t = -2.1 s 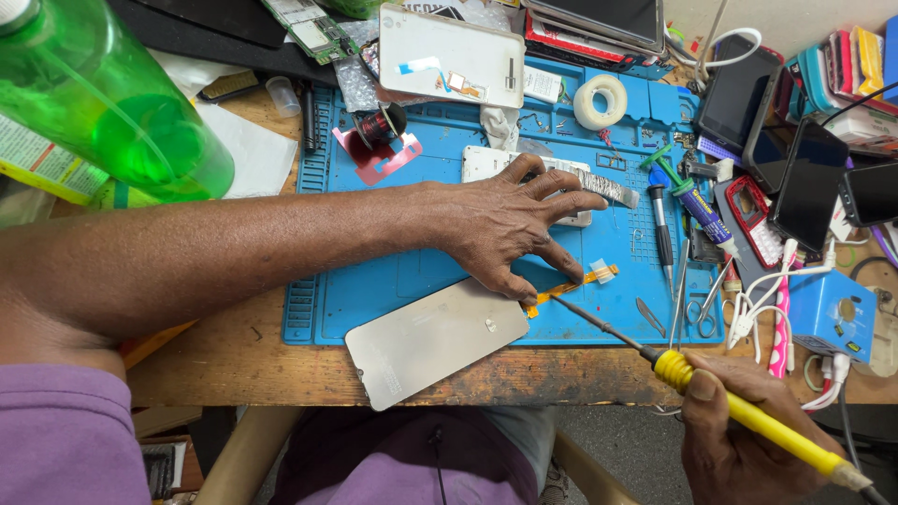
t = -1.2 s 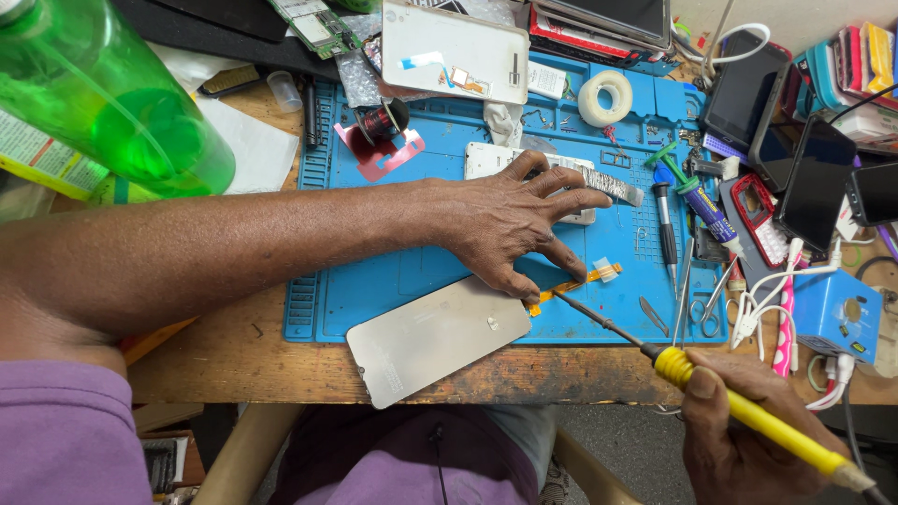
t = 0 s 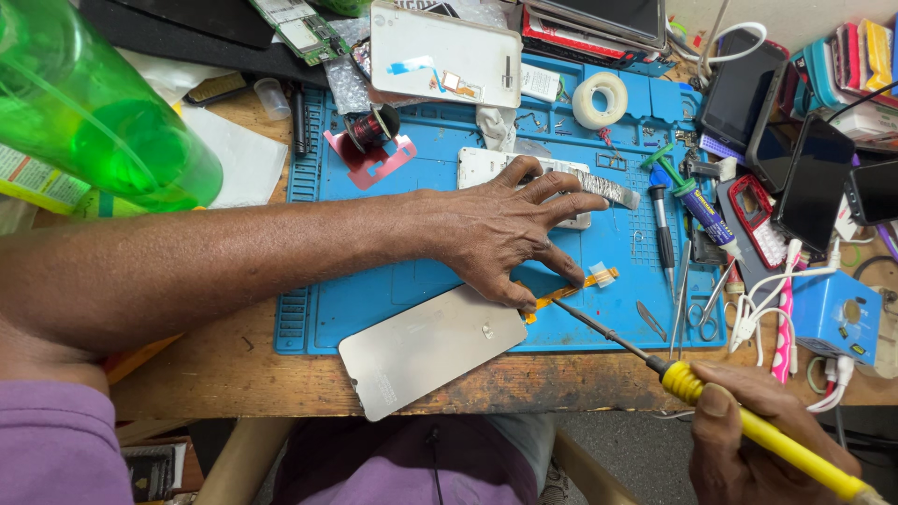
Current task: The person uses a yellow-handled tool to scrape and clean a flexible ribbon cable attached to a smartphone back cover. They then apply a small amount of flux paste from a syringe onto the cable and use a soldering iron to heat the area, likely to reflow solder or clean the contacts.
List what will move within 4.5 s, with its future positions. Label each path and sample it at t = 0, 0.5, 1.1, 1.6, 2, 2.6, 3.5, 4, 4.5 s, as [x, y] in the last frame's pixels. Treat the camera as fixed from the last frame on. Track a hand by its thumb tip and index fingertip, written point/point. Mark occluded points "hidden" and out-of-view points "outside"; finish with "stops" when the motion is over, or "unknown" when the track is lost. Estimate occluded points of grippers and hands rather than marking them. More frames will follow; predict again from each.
yellow-handled soldering iron: [713, 400] [702, 399] [797, 419] [784, 410] [743, 404] [726, 396] [713, 401] [730, 423] [707, 409]
silver phone panel with orange ribbon cable: [434, 349] [431, 350] [429, 357] [457, 359] stops
left hand: [521, 310]/[572, 287] [518, 315]/[573, 288] [520, 311]/[576, 289] [549, 318]/[596, 293] stops
right hand: [715, 385]/[712, 371] [701, 384]/[699, 367] [806, 424]/[797, 404] [773, 387]/[768, 377] [720, 381]/[726, 368] [698, 373]/[708, 363] [684, 378]/[701, 367] [706, 396]/[721, 384] [690, 386]/[705, 376]

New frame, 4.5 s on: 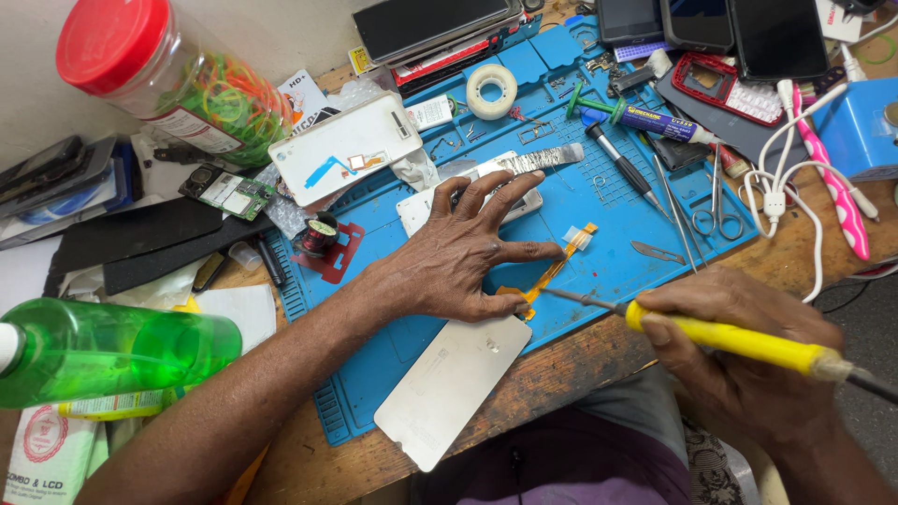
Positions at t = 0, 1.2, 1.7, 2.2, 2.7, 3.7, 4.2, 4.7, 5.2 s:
yellow-handled soldering iron: [681, 328] [743, 246] [639, 218] [642, 237] outside hidden hidden hidden hidden
silver phone panel with orange ribbon cable: [453, 386] [445, 358] [414, 336] [405, 332] [412, 333] [421, 331] [415, 322] [410, 321] [408, 313]
left hand: [524, 310]/[554, 259] [462, 337]/[504, 276] [487, 323]/[491, 283] [481, 324]/[487, 284] [482, 330]/[494, 297] [485, 331]/[506, 287] [473, 332]/[499, 289] [466, 332]/[493, 291] [471, 336]/[486, 280]
right hand: [655, 314]/[663, 296] [771, 256]/[754, 229] [652, 239]/[662, 212] [654, 251]/[660, 226] outside unknown

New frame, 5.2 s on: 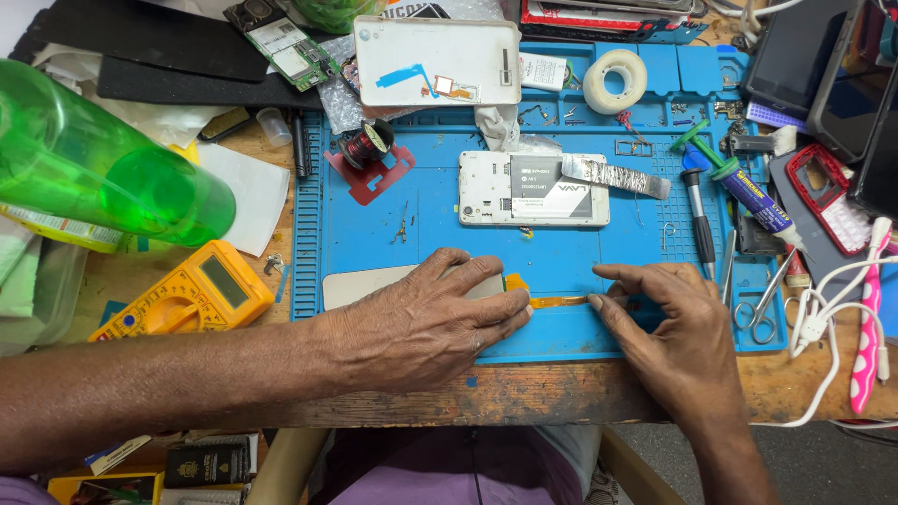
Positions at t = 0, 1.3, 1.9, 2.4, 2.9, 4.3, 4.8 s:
silver phone panel with orange ribbon cable: [417, 302] [421, 310] [415, 311] [419, 315] [416, 313] [414, 333] [415, 331]
left hand: [476, 361]/[520, 312] [446, 366]/[494, 317] [474, 366]/[512, 322] [481, 366]/[520, 326] [476, 365]/[514, 324] [492, 337]/[529, 318] [489, 344]/[516, 329]
right hand: [595, 306]/[602, 272] [622, 288]/[601, 254] [643, 309]/[627, 268] [572, 347]/[559, 304] [567, 356]/[550, 312] [572, 363]/[551, 315] [578, 357]/[556, 316]

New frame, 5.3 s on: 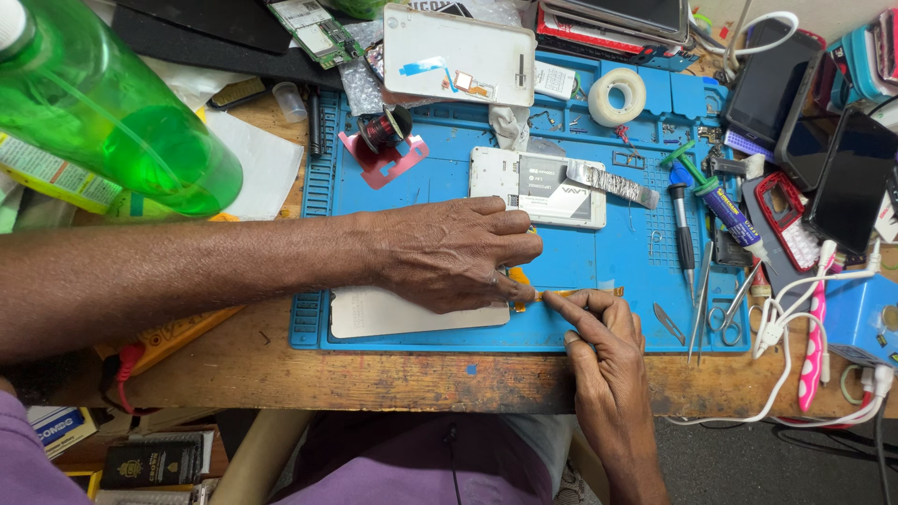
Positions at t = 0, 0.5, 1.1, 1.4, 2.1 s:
silver phone panel with orange ribbon cable: [421, 299] [422, 300] [433, 317] [441, 303] [433, 290]
metal tweezers: [700, 300] [700, 300] [700, 300] [739, 302] [641, 325]
left hand: [500, 314]/[521, 299] [500, 314]/[522, 297] [514, 328]/[527, 314] [515, 314]/[530, 302] [507, 307]/[533, 286]
right hand: [570, 337]/[550, 299] [584, 337]/[567, 305] [739, 341]/[757, 320] [744, 321]/[756, 295] [610, 319]/[629, 314]

